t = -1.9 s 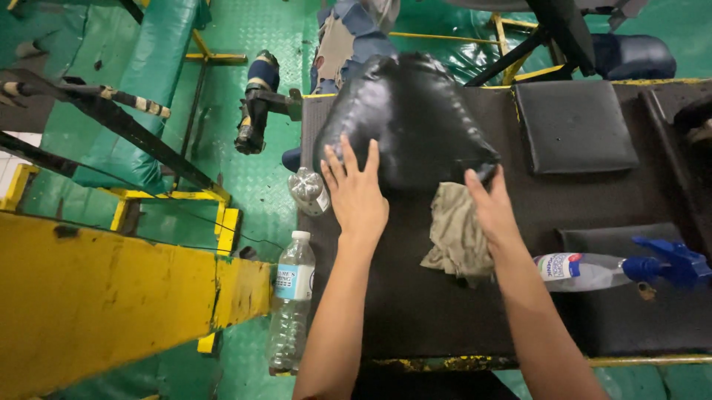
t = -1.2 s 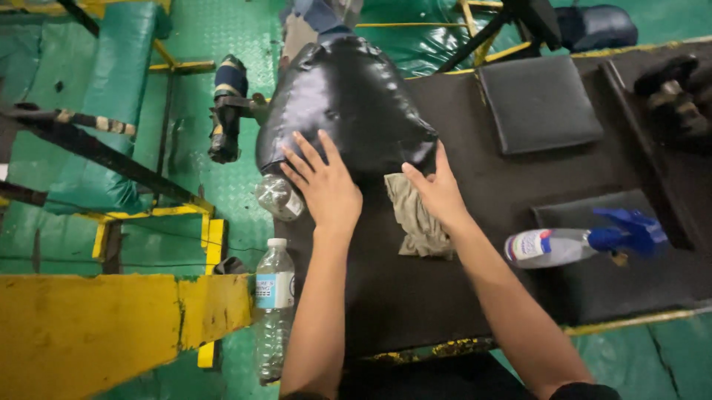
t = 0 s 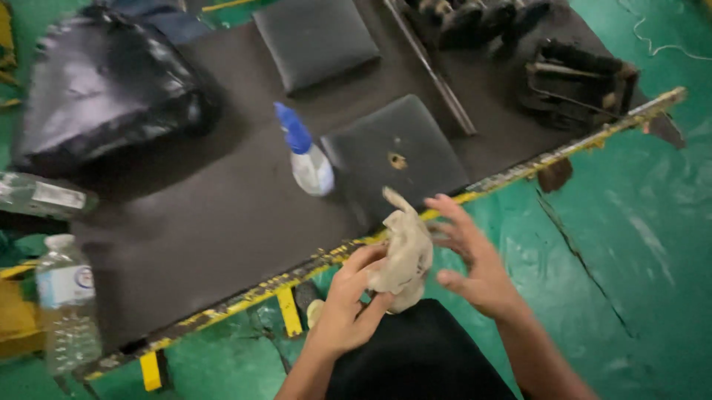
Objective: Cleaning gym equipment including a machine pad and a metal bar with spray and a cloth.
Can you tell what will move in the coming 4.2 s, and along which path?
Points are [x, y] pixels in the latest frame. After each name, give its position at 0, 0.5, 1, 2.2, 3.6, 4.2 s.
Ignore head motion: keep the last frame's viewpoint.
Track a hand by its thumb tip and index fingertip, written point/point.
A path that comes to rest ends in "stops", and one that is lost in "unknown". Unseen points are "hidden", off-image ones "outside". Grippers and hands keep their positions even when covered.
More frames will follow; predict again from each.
beige cleaning cloth: [404, 256] [451, 264] [446, 268] [470, 251] [603, 251] [617, 231]
left hand: [390, 294]/[397, 261] [423, 278]/[433, 243] [416, 282]/[413, 262] [420, 282]/[410, 279] [517, 251]/[529, 225] [590, 264]/[607, 238]
right hand: [438, 268]/[446, 203] [461, 275]/[472, 231] [467, 290]/[469, 230] [518, 232]/[514, 221] [663, 259]/[641, 208] [666, 227]/[630, 191]

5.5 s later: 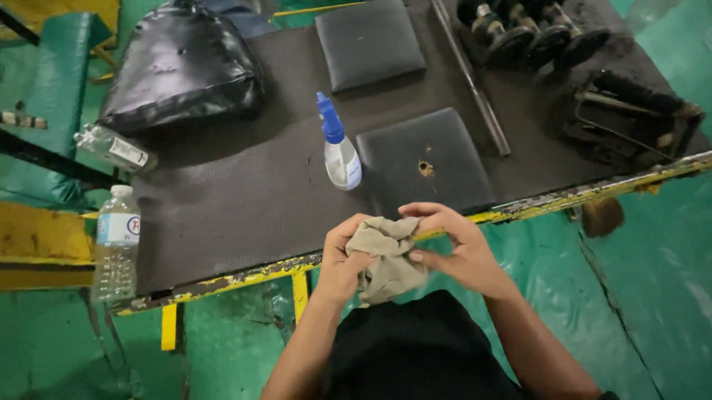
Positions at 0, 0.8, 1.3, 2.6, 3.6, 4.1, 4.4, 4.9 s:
beige cleaning cloth: [386, 258] [521, 278] [536, 255] [536, 189] [597, 105] [580, 141] [598, 138] [570, 159]
left hand: [375, 253]/[383, 232] [486, 283]/[487, 263] [496, 274]/[496, 269] [573, 200]/[571, 194] [605, 139]/[597, 125] [658, 209]/[632, 183] [648, 173]/[623, 159] [559, 110]/[533, 119]
right hand: [411, 259]/[416, 238] [558, 246]/[549, 235] [583, 258]/[574, 235] [560, 207]/[528, 193] [620, 161]/[635, 153] [628, 135]/[576, 129] [658, 119]/[603, 107] [611, 152]/[568, 143]

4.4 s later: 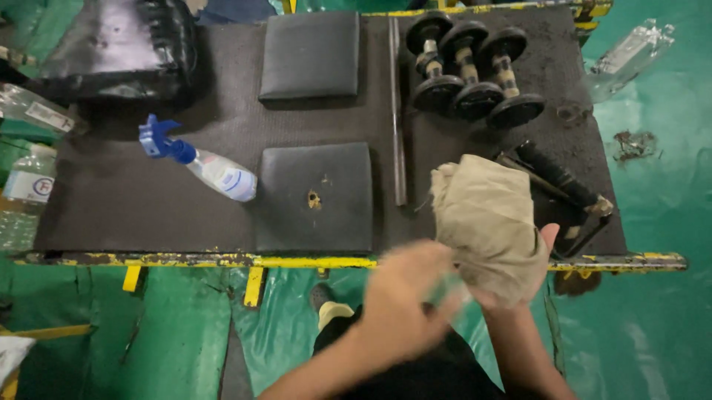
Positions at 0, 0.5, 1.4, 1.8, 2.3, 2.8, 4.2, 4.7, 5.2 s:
beige cleaning cloth: [487, 228] [488, 234] [471, 221] [435, 179] [385, 185] [362, 212] [327, 224] [238, 252] [278, 242]
dark metal bar: [397, 111] [397, 111] [356, 118] [396, 228] [322, 256] [274, 275] [252, 282] [232, 266] [233, 289]
left hand: [460, 294]/[448, 269] [443, 188]/[423, 188] [359, 203]/[352, 198] [349, 300]/[352, 290] [261, 324]/[276, 338] [215, 333]/[222, 314] [187, 348]/[216, 322] [199, 339]/[212, 309] [188, 355]/[215, 328]
right hand: [555, 228]/[496, 197] [524, 241]/[496, 216] [491, 155]/[455, 147] [461, 154]/[426, 148] [420, 176]/[384, 160] [390, 200]/[366, 187] [345, 213]/[341, 211] [235, 239]/[244, 218] [289, 227]/[277, 211]

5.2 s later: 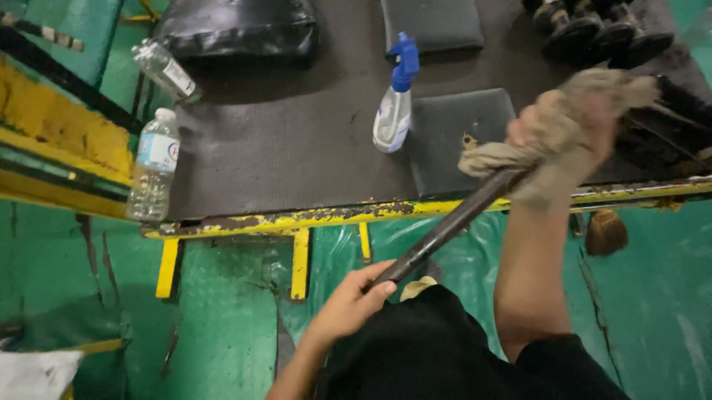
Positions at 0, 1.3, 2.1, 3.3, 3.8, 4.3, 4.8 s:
beige cleaning cloth: [562, 133] [508, 194] [642, 192] [528, 154] [496, 165] [577, 152] [554, 220]
dark metal bar: [484, 198] [509, 186] [586, 252] [489, 207] [474, 191] [539, 200] [578, 180]
left hand: [396, 290]/[406, 266] [454, 274]/[451, 288] [536, 327]/[507, 325] [422, 287]/[419, 294] [425, 271]/[402, 278] [478, 291]/[461, 289] [559, 296]/[533, 292]
right hand: [597, 108]/[562, 103] [555, 160]/[518, 156] outside/[651, 165] [598, 115]/[560, 114] [534, 139]/[506, 131] [617, 120]/[585, 114] [564, 194]/[555, 187]

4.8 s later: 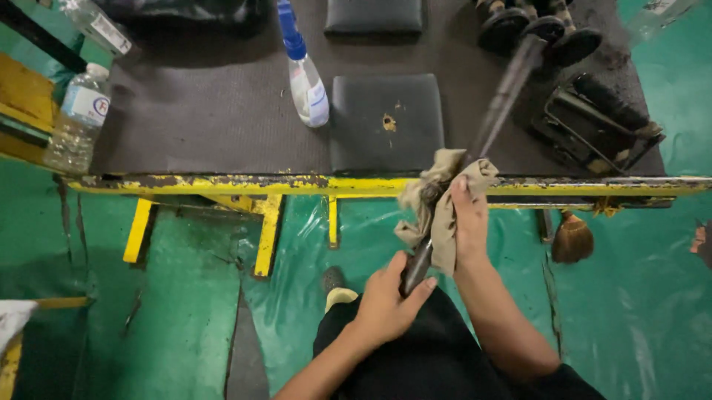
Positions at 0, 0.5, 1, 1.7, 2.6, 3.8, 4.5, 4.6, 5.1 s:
beige cleaning cloth: [445, 206] [408, 207] [444, 181] [372, 201] [454, 187] [411, 169] [386, 186] [384, 176] [397, 195]
dark metal bar: [464, 167] [438, 155] [396, 132] [374, 140] [436, 137] [412, 127] [388, 127] [386, 126] [394, 139]
left hand: [431, 277]/[413, 272] [397, 247]/[396, 249] [349, 224]/[332, 222] [330, 231]/[321, 236] [401, 242]/[390, 239] [375, 234]/[357, 230] [340, 231]/[332, 221] [340, 236]/[331, 226] [358, 240]/[353, 236]
right hand: [453, 180]/[450, 175] [418, 205]/[413, 202] [497, 165]/[469, 128] [401, 173]/[386, 171] [500, 163]/[477, 137] [428, 138]/[414, 140] [406, 174]/[391, 170] [406, 168]/[400, 165] [390, 186]/[388, 185]

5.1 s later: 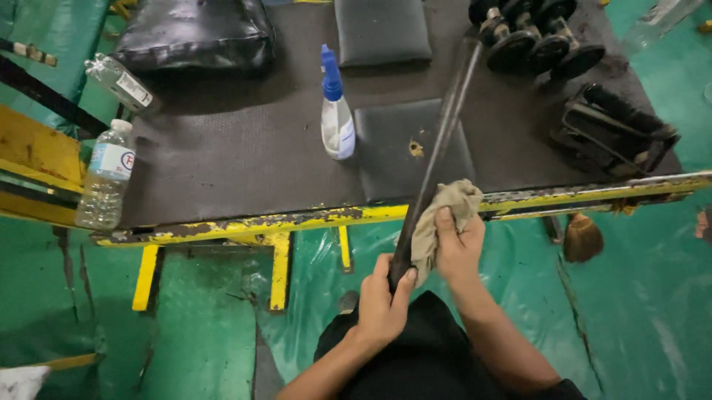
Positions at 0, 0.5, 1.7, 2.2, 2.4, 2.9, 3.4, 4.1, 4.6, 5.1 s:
beige cleaning cloth: [443, 220] [536, 200] [521, 127] [432, 161] [455, 171] [447, 216] [470, 271] [412, 273] [368, 273] [376, 274]
dark metal bar: [434, 167] [526, 187] [464, 188] [426, 182] [452, 182] [483, 146] [407, 203] [320, 263] [264, 257] [277, 260]
left hand: [412, 270]/[405, 265] [487, 287]/[487, 297] [397, 275]/[385, 269] [385, 276]/[365, 272] [388, 279]/[380, 276] [439, 270]/[430, 260] [475, 220]/[484, 194] [338, 245]/[343, 274] [274, 252]/[284, 272] [294, 278]/[297, 283]
right hand: [435, 211]/[431, 211] [604, 166]/[528, 135] [556, 102]/[522, 116] [421, 160]/[430, 144] [450, 178]/[451, 149] [442, 219]/[440, 205] [465, 288]/[434, 251] [411, 286]/[404, 267] [363, 289]/[361, 266] [373, 304]/[365, 287]

